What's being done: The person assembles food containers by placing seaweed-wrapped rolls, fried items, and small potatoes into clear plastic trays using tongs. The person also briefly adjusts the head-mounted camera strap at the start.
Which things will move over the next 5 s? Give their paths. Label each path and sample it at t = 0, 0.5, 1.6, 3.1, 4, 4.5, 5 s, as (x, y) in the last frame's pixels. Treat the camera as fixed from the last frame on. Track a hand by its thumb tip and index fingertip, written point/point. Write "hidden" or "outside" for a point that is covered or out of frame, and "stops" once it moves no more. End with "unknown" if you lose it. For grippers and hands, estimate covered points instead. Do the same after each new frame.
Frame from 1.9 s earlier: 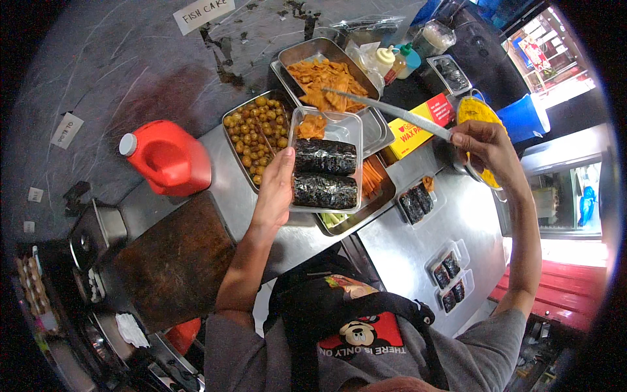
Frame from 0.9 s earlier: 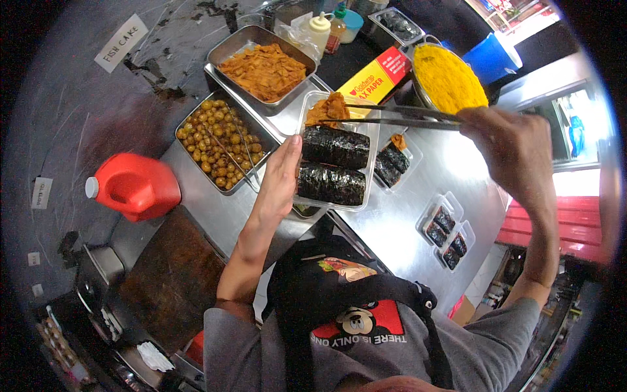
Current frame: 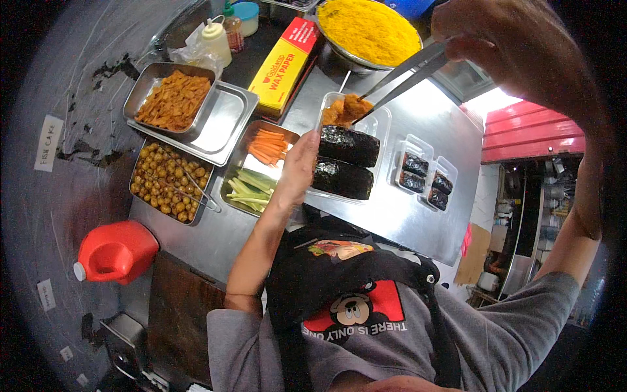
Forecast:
long metal tongs: (404, 76) (438, 97) (456, 104) (462, 131) (459, 114) (323, 52) (217, 81)
clear plastic tray with seaweed rolls: (349, 149) (376, 163) (393, 174) (381, 150) (375, 153) stops
clear plastic tray with seaweed rolls: (414, 168) (414, 168) (414, 168) (414, 168) (414, 168) (422, 168) (407, 157)
left hand: (314, 133)/(328, 133) (351, 146)/(356, 138) (369, 150)/(371, 149) (397, 167)/(390, 166) (402, 151)/(398, 149) (412, 149)/(407, 143) (385, 129)/(377, 123)
right hand: (468, 51)/(463, 46) (490, 79)/(488, 79) (490, 89)/(488, 86) (493, 162)/(488, 158) (491, 152)/(487, 146) (399, 61)/(395, 51) (261, 60)/(259, 52)

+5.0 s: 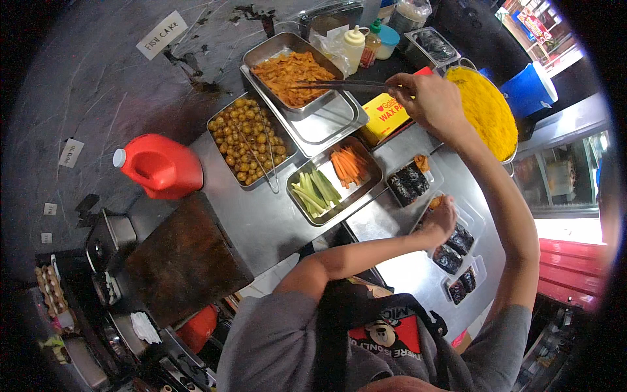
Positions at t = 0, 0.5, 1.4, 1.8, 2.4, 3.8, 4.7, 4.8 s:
long metal tongs: (348, 85) (337, 86) (366, 136) (363, 137) (350, 71) (352, 75) (357, 119) (352, 122)
clear plastic tray with seaweed rolls: (457, 240) (322, 198) (316, 170) (316, 174) (300, 174) (299, 174) (312, 169) (312, 173)
left hand: (451, 207)/(447, 198) (293, 174)/(292, 163) (282, 148)/(286, 142) (285, 151)/(290, 146) (268, 156)/(271, 149) (267, 156)/(270, 149) (279, 146)/(286, 140) (283, 150)/(289, 143)
right hand: (393, 92)/(393, 83) (377, 82)/(379, 74) (423, 134)/(421, 126) (428, 132)/(420, 125) (399, 49)/(382, 42) (400, 59)/(397, 57) (413, 97)/(409, 91) (403, 102)/(401, 97)

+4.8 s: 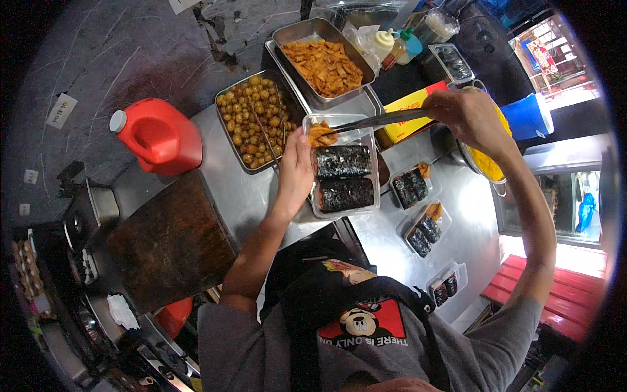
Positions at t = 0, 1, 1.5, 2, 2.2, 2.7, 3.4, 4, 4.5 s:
long metal tongs: (382, 120) (405, 68) (388, 72) (403, 61) (412, 83) (393, 124) (413, 89) (380, 75) (394, 62)
clear plastic tray with seaweed rolls: (342, 165) (329, 165) (323, 164) (330, 152) (332, 150) (338, 160) (328, 155) (317, 159) (314, 156)
left hand: (302, 135)/(305, 128) (287, 137)/(292, 131) (281, 138)/(283, 131) (289, 122)/(297, 119) (291, 121)/(299, 118) (298, 126)/(307, 122) (285, 123)/(295, 118) (275, 129)/(285, 123) (276, 124)/(285, 121)
right hand: (435, 111)/(433, 106) (454, 76)/(453, 74) (425, 76)/(424, 75) (457, 73)/(455, 68) (472, 94)/(469, 87) (458, 139)/(450, 122) (473, 109)/(466, 97) (425, 65)/(419, 56) (447, 58)/(446, 52)

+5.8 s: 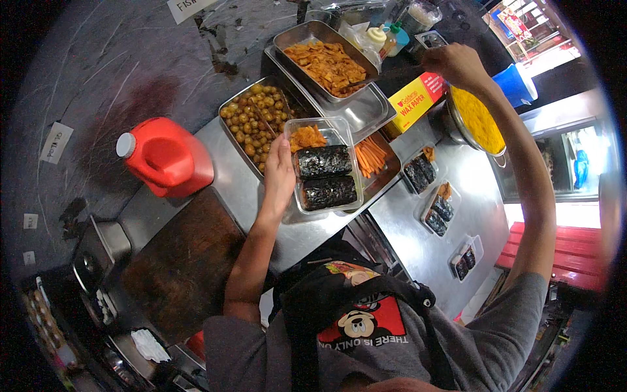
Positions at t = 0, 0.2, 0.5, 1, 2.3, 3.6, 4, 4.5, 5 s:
long metal tongs: (392, 74) (390, 75) (404, 64) (405, 131) (508, 251) (510, 250) (523, 209) (410, 90) (366, 86)
clear plastic tray with seaweed rolls: (323, 165) (322, 163) (329, 156) (357, 171) (458, 223) (459, 230) stops
clear plastic tray with seaweed rolls: (466, 259) (466, 259) (466, 259) (466, 259) (466, 259) (468, 267) (475, 266) (393, 187) (314, 175)
left hand: (284, 139)/(286, 133) (280, 138)/(284, 132) (289, 130)/(294, 125) (322, 136)/(326, 131) (463, 196)/(456, 196) (467, 253)/(461, 249) (470, 244)/(464, 243) (357, 169)/(365, 168) (267, 175)/(288, 169)
right hand: (428, 67)/(428, 62) (435, 73)/(433, 66) (453, 70)/(451, 64) (458, 131)/(455, 123) (515, 278)/(512, 275) (515, 279)/(512, 276) (531, 247)/(527, 242) (448, 111)/(446, 106) (396, 98)/(397, 106)

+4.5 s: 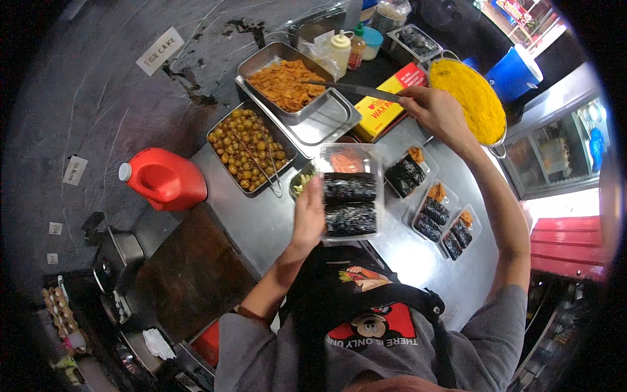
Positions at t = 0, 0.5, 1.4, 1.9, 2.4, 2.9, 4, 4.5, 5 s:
long metal tongs: (361, 90) (323, 96) (327, 90) (328, 70) (332, 94) (303, 100) (341, 66) (341, 49) (325, 91)
clear plastic tray with seaweed rolls: (350, 191) (273, 187) (271, 163) (278, 154) (292, 154) (317, 165) (300, 170) (300, 163) (303, 162)
orange fish cake piece: hidden hidden hidden hidden (281, 115) (271, 132) (286, 146) (285, 139) hidden
left hand: (314, 177)/(331, 175) (236, 189)/(258, 183) (232, 164)/(254, 158) (240, 152)/(261, 149) (257, 146)/(280, 147) (283, 155)/(305, 159) (265, 163)/(287, 163) (265, 156)/(288, 155) (271, 154)/(292, 155)
right hand: (404, 103)/(407, 99) (353, 101)/(358, 109) (359, 99)/(361, 103) (371, 78)/(375, 82) (377, 74)/(381, 72) (356, 79)/(327, 64) (366, 44)/(365, 38) (379, 21)/(378, 18) (375, 46)/(370, 44)

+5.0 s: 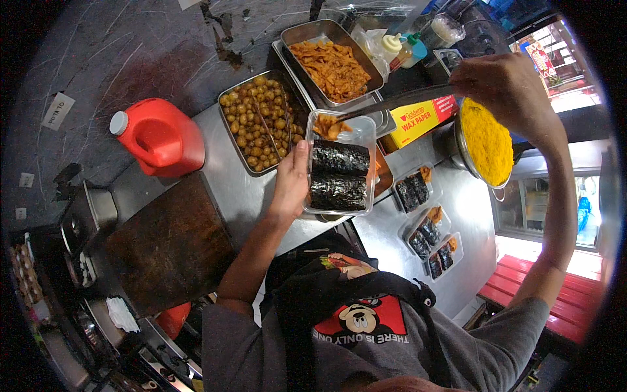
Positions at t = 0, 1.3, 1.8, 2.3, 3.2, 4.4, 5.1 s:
long metal tongs: (397, 102) (396, 84) (387, 80) (409, 65) (396, 136) (404, 127) (363, 70)
clear plastic tray with seaweed rolls: (339, 162) (328, 168) (324, 166) (328, 157) (329, 162) (320, 168) (313, 167)
left hand: (300, 141)/(320, 147) (287, 148)/(309, 152) (282, 148)/(305, 152) (287, 139)/(308, 144) (288, 142)/(311, 148) (278, 148)/(301, 153) (272, 148)/(294, 152)
right hand: (466, 85)/(461, 80) (444, 86)/(438, 75) (435, 81)/(423, 69) (468, 77)/(462, 66) (463, 155)/(459, 137) (462, 142)/(465, 134) (408, 81)/(404, 72)

